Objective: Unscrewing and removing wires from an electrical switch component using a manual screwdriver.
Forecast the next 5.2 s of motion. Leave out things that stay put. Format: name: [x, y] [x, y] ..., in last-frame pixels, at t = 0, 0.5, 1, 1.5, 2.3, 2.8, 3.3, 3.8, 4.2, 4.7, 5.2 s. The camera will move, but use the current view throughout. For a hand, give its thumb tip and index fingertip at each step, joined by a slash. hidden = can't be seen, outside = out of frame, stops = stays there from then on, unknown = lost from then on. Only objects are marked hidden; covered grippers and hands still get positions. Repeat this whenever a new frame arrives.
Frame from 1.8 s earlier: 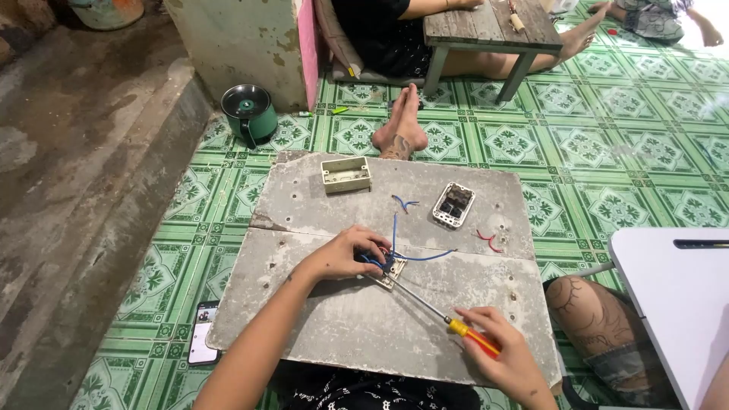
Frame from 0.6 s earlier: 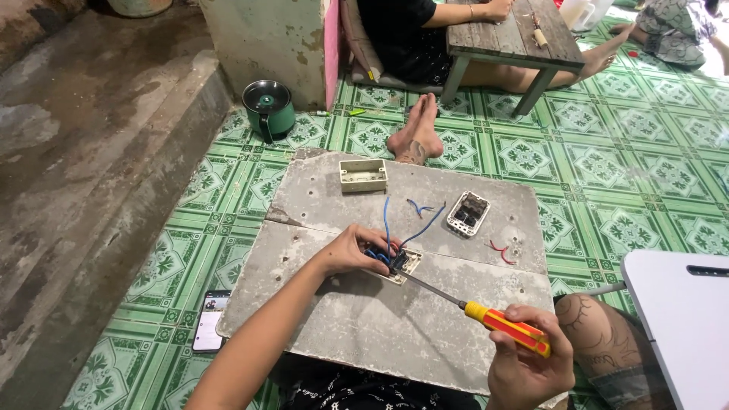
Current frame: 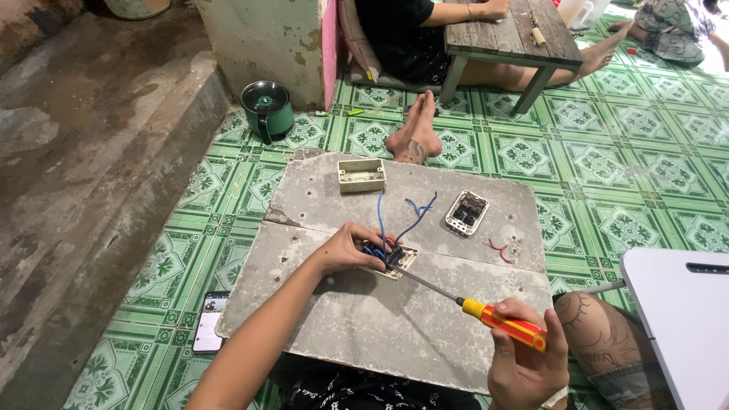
screwdriver with yellow and red handle: [467, 304] [469, 306] [467, 299] [459, 309] [456, 310] [456, 310] [458, 310] [455, 309] [457, 309] [465, 289] [464, 291]
long blue wire: [380, 216] [382, 217] [386, 219] [398, 231] [396, 228] [368, 228] [366, 226] [362, 218] [374, 220] [370, 218] [368, 233]
left hand: [385, 269]/[391, 253] [386, 271]/[391, 255] [386, 270]/[391, 255] [385, 277]/[388, 265] [389, 267]/[386, 263] [387, 251]/[385, 251] [390, 242]/[391, 249] [385, 232]/[390, 244] [387, 238]/[386, 249] [384, 236]/[382, 241] [374, 262]/[381, 256]
right hand: [502, 329]/[553, 310] [507, 333]/[532, 323] [512, 332]/[549, 304] [493, 332]/[500, 315] [482, 335]/[486, 323] [481, 337]/[480, 316] [478, 335]/[476, 313] [475, 335]/[474, 313] [475, 334]/[475, 313] [486, 328]/[484, 298] [420, 274]/[398, 260]

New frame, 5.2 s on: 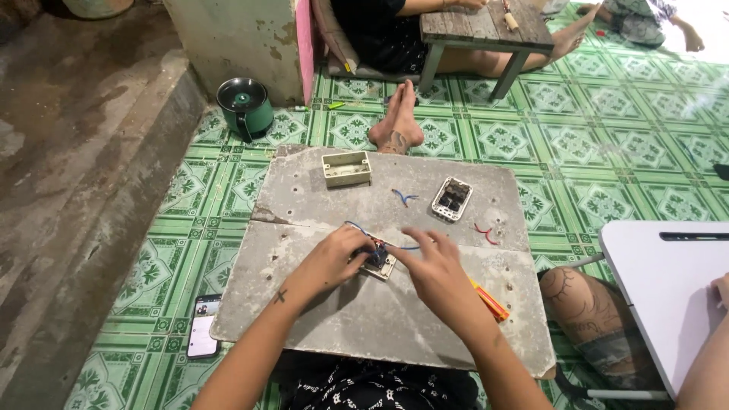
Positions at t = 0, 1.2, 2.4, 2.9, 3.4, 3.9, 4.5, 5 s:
long blue wire: [359, 228] hidden [386, 267] [370, 287] [399, 260] [371, 302] [417, 276] [393, 298]
left hand: [366, 257]/[373, 250] [361, 253]/[367, 250] [359, 251]/[363, 251] [363, 252]/[364, 252] [359, 253]/[364, 255] [363, 254]/[364, 254] [374, 260]/[381, 243] [388, 274]/[398, 270]
right hand: [412, 265]/[390, 253] [403, 250]/[397, 255] [408, 302]/[404, 277] [368, 320]/[363, 307] [422, 274]/[410, 267] [369, 341]/[356, 328] [441, 318]/[426, 294] [424, 336]/[404, 320]

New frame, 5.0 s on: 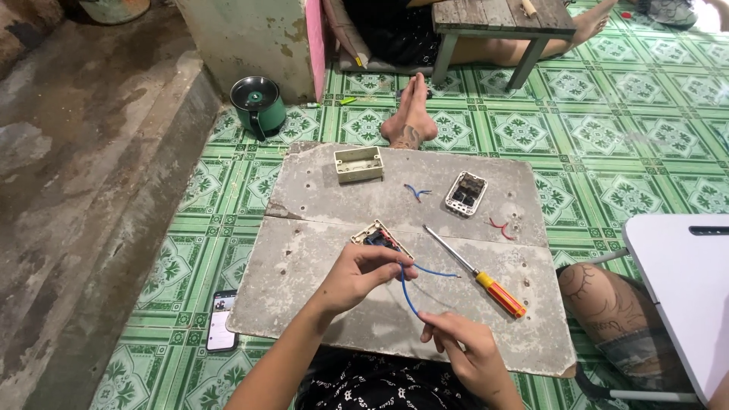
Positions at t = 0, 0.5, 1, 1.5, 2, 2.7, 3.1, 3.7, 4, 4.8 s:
long blue wire: [406, 293] [407, 294] [411, 314] [433, 312] [433, 307] [430, 306] [428, 303] [422, 304] [428, 302] [424, 308]
left hand: [401, 268]/[411, 264] [399, 269]/[407, 267] [412, 294]/[420, 297] [431, 308]/[435, 300] [426, 301]/[425, 297] [423, 304]/[425, 294] [419, 305]/[418, 305] [412, 307]/[410, 307] [417, 312]/[420, 292] [410, 297]/[410, 301]
right hand: [438, 331]/[418, 315] [434, 330]/[417, 313] [427, 342]/[416, 326] [429, 323]/[430, 347] [433, 316]/[426, 316] [431, 316]/[420, 313] [438, 312]/[433, 303] [451, 304]/[432, 299] [444, 304]/[438, 295] [435, 322]/[433, 316]

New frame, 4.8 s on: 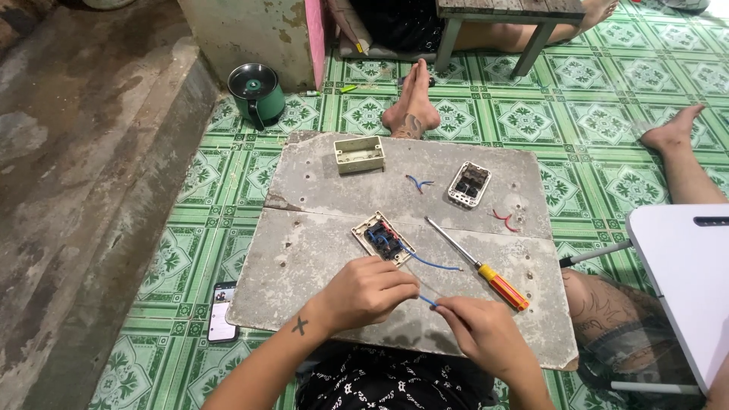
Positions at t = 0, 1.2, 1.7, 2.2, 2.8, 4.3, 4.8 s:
long blue wire: [427, 301] [425, 308] [426, 307] [431, 314] [430, 311] [428, 309] [430, 328]
left hand: [413, 290]/[413, 293] [409, 302]/[410, 302] [409, 307]/[416, 303] [408, 310]/[418, 306] [414, 309]/[425, 294] [425, 304]/[427, 304] [430, 318]/[432, 322]
right hand: [438, 314]/[436, 308] [436, 317]/[425, 309] [436, 318]/[428, 309] [446, 311]/[435, 332] [445, 311]/[432, 330] [430, 318]/[418, 325] [418, 331]/[409, 346]

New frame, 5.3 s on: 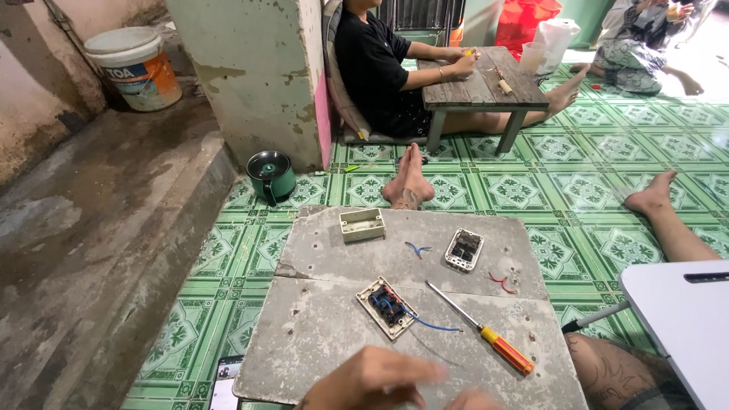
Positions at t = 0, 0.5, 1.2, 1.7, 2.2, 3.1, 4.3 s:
screwdriver with yellow and red handle: [481, 329] [481, 329] [481, 329] [490, 350] [465, 369] [465, 364] [456, 367]
long blue wire: [422, 309] [415, 248] [398, 248] stops
left hand: [424, 398]/[444, 376] [399, 339]/[385, 294] [390, 335]/[384, 305] [398, 324]/[400, 291] [400, 308]/[400, 308] [400, 312]/[399, 309] [398, 314]/[398, 307]
right hand: [481, 403]/outside [415, 248]/[415, 250] [463, 321]/[459, 307] [500, 382]/[494, 352] [474, 404]/[470, 374] [472, 397]/[469, 372] [461, 407]/[460, 372]

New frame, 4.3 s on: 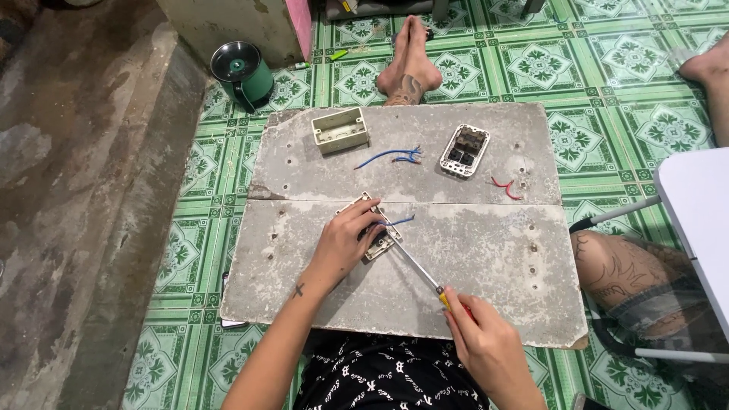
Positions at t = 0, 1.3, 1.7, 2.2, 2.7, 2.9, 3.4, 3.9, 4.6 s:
screwdriver with yellow and red handle: [437, 289] [442, 286] [445, 283] [442, 280] [441, 279] [444, 278] [444, 276] [443, 279] [419, 285]
left hand: [382, 230]/[383, 222] [383, 228]/[381, 222] [383, 228]/[382, 221] [382, 227]/[381, 220] [380, 226]/[381, 220] [381, 226]/[380, 219] [381, 226]/[380, 218] [378, 226]/[378, 219] [364, 217]/[370, 217]
right hand: [447, 317]/[447, 286] [449, 304]/[448, 278] [455, 298]/[450, 276] [451, 302]/[457, 281] [457, 297]/[457, 277] [458, 298]/[459, 271] [469, 293]/[467, 273] [452, 306]/[466, 279] [442, 316]/[475, 318]

